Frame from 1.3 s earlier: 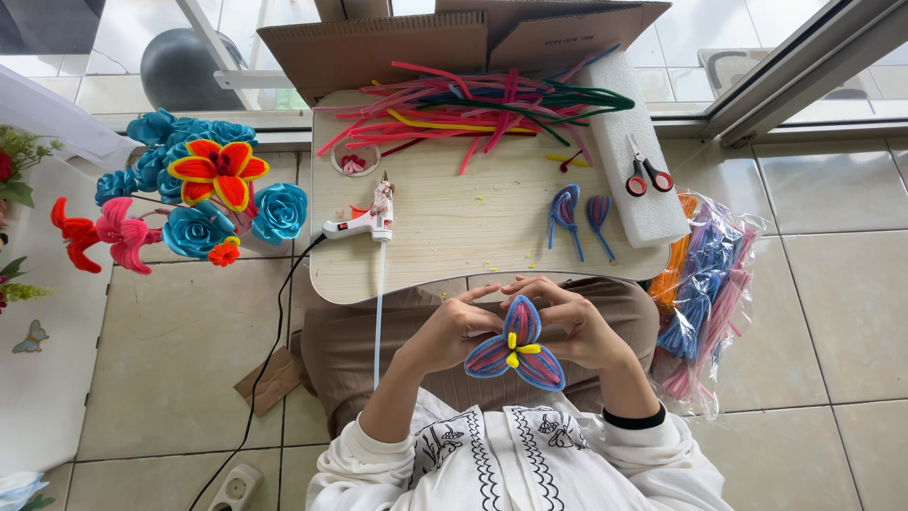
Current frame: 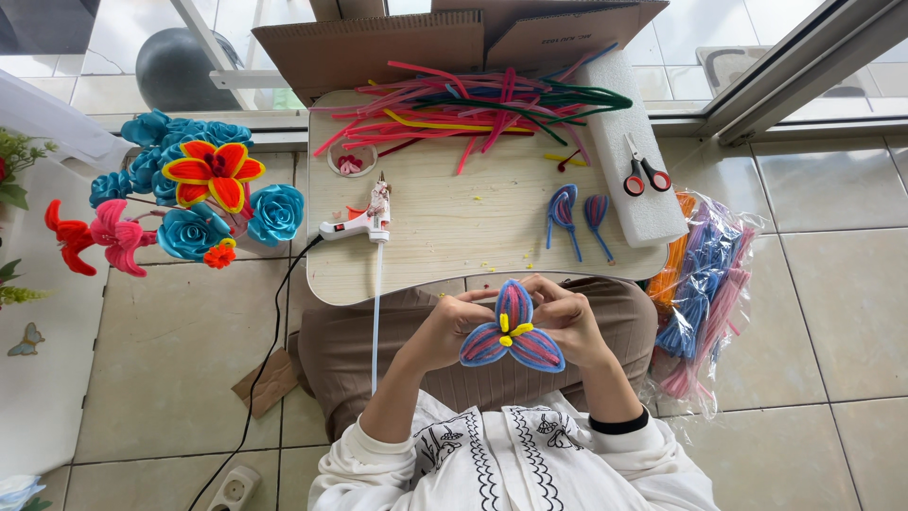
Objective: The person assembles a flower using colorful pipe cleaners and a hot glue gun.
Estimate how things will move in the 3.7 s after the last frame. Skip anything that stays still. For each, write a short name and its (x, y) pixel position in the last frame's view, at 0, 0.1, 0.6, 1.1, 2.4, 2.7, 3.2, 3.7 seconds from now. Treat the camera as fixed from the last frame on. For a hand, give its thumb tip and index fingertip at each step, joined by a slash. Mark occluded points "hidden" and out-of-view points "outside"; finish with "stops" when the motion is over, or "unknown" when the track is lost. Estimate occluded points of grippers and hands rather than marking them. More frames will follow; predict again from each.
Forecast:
blue and pink pipe cleaner flower: (511, 332) (509, 334) (508, 332) (507, 335) (508, 331) (509, 331) (494, 290) (501, 304)
left hand: (507, 343)/(512, 333) (507, 343)/(511, 331) (509, 347)/(512, 331) (507, 346)/(512, 332) (502, 342)/(505, 333) (498, 332)/(502, 328) (496, 301)/(487, 297) (504, 298)/(495, 299)
right hand: (520, 341)/(523, 337) (520, 342)/(521, 337) (521, 338)/(524, 332) (516, 342)/(523, 337) (511, 345)/(515, 333) (531, 329)/(529, 315) (522, 319)/(527, 304) (502, 314)/(517, 303)

